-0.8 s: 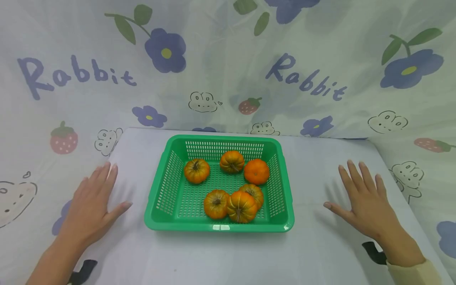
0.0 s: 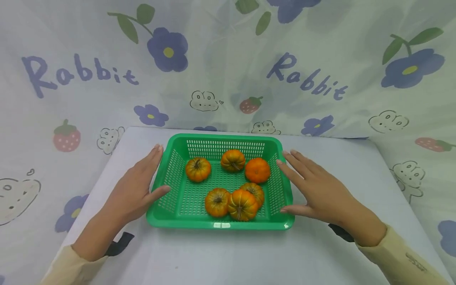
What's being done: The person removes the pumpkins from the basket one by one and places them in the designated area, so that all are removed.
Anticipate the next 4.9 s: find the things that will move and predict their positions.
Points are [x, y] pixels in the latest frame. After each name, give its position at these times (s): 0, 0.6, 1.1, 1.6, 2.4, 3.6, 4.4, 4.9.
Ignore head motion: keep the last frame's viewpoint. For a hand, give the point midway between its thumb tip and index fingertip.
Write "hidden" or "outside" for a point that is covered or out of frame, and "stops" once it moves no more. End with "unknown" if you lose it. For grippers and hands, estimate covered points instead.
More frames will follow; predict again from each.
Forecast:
small orange-green pumpkin: [243, 205] [243, 205] [243, 205] [243, 205] [248, 197] [300, 163] [307, 161] [306, 163]
left hand: [158, 169] [156, 164] [152, 166] [152, 173] stops
right hand: [273, 188] [240, 205] [235, 207] [237, 208] [244, 198] [300, 168] [307, 163] [306, 166]

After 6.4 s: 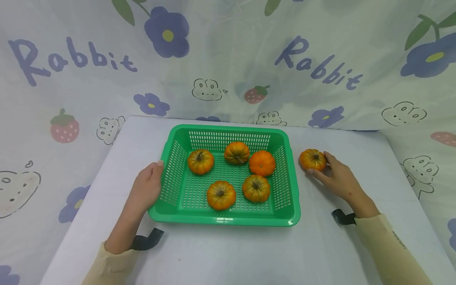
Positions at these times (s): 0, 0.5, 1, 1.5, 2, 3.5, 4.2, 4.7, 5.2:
right hand: [311, 162] [317, 156] [313, 157] [306, 159] [299, 163] [264, 186] [254, 189] [251, 191] [249, 193]

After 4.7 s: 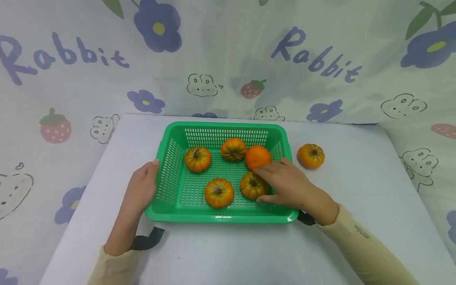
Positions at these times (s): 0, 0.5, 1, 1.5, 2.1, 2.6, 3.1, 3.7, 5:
small orange-green pumpkin: [254, 185] [253, 187] [252, 187] [252, 183] [251, 182] [251, 182] [248, 178] [252, 177] [280, 171]
right hand: [249, 188] [247, 190] [247, 190] [246, 184] [246, 183] [244, 182] [243, 179] [248, 180] [279, 174]

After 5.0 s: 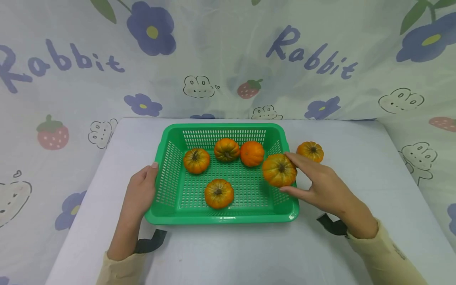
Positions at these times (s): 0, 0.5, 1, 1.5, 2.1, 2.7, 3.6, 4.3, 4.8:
small orange-green pumpkin: [279, 170] [294, 162] [311, 158] [328, 155] [339, 154] [338, 155] [333, 155] [330, 153] [329, 153]
right hand: [278, 174] [294, 167] [311, 163] [327, 158] [340, 154] [339, 155] [333, 155] [329, 153] [329, 153]

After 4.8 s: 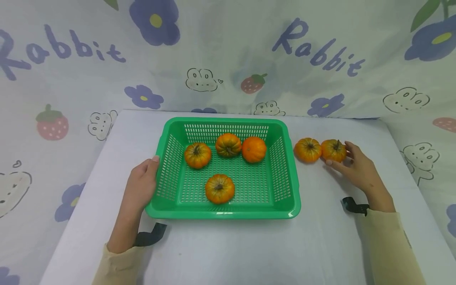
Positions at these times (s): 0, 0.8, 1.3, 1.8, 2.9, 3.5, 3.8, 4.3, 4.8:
right hand: [331, 151] [322, 145] [289, 148] [245, 165] [209, 192] [211, 192] [212, 190] stops

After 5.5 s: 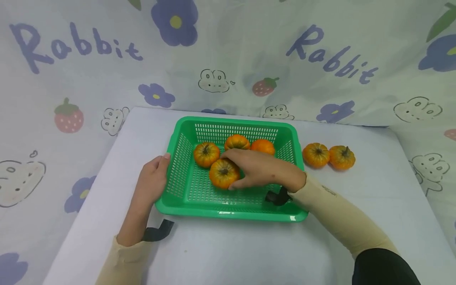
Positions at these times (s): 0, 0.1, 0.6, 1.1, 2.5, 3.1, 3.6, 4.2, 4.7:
small orange-green pumpkin: [224, 174] [225, 173] [226, 169] [236, 169] [292, 168] [324, 161] [349, 154] [366, 152] [374, 153]
right hand: [217, 174] [217, 172] [219, 169] [229, 171] [288, 170] [320, 164] [346, 157] [364, 153] [374, 154]

